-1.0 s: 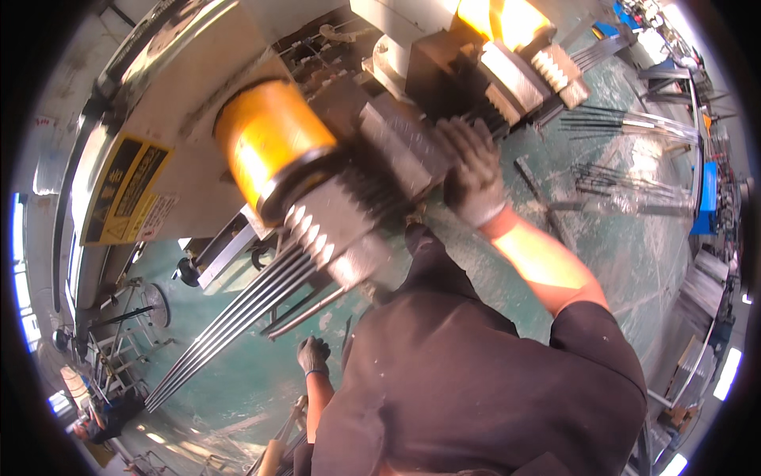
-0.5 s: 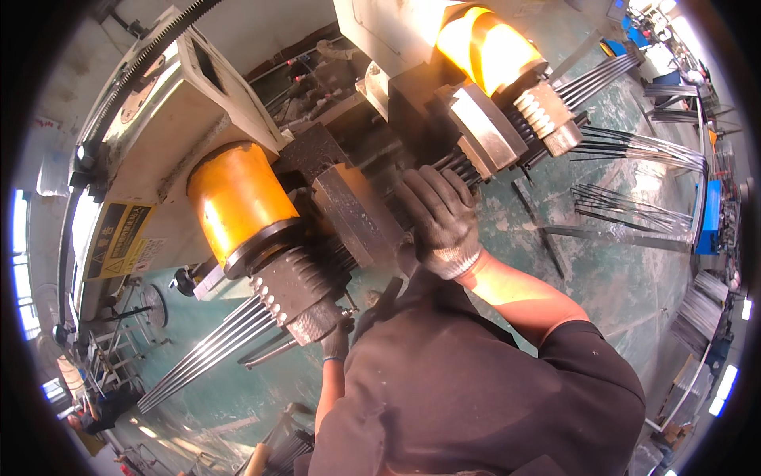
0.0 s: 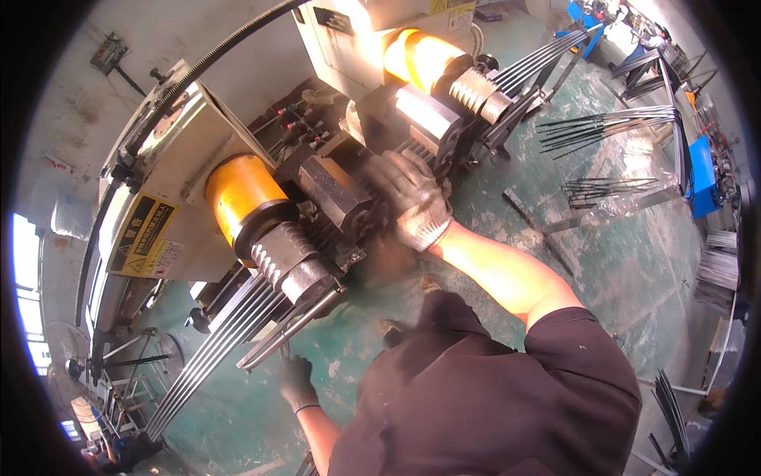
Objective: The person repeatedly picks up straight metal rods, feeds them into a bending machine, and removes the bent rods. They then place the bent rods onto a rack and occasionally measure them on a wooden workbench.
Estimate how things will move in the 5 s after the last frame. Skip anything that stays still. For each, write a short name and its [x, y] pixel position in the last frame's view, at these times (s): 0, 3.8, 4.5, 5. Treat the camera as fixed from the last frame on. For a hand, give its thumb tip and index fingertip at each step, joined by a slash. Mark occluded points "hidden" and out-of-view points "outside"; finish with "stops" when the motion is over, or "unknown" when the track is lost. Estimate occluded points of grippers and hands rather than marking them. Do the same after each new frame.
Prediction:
bundle of dark metal rods: [390, 190] [384, 196] [440, 178] [419, 166]
right hand: [391, 203]/[371, 170] outside outside [450, 133]/[438, 130]

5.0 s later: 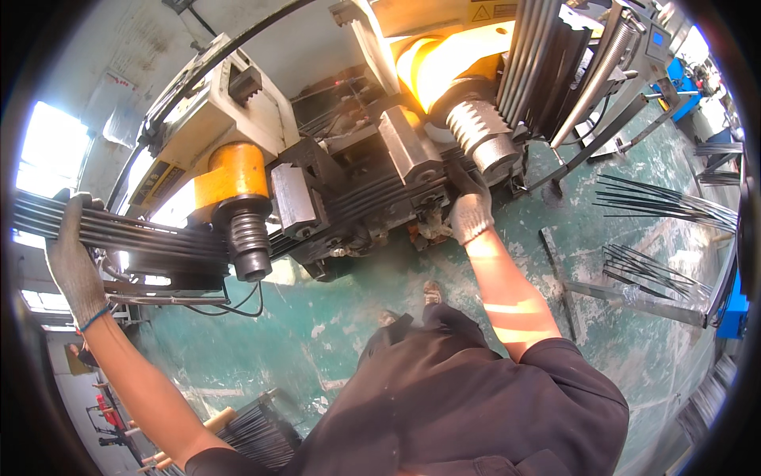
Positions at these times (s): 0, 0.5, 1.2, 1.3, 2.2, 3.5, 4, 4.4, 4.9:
bundle of dark metal rods: [375, 198] [412, 224] [661, 354] [674, 361] [719, 265] hidden hidden hidden hidden
left hand: [73, 204]/[86, 197] [82, 305]/[74, 273] [416, 353]/[422, 352] [453, 355]/[459, 354] [526, 356]/[518, 348] [405, 453]/[400, 450] [349, 471]/[348, 469] [342, 462]/[339, 460] outside
right hand: [457, 162]/[449, 153] [466, 181]/[459, 177] [695, 318]/[687, 321] [710, 320]/[705, 321] [725, 266]/[724, 263] [483, 340]/[483, 336] [342, 377]/[342, 366] [280, 420]/[272, 407] [272, 422]/[251, 403]

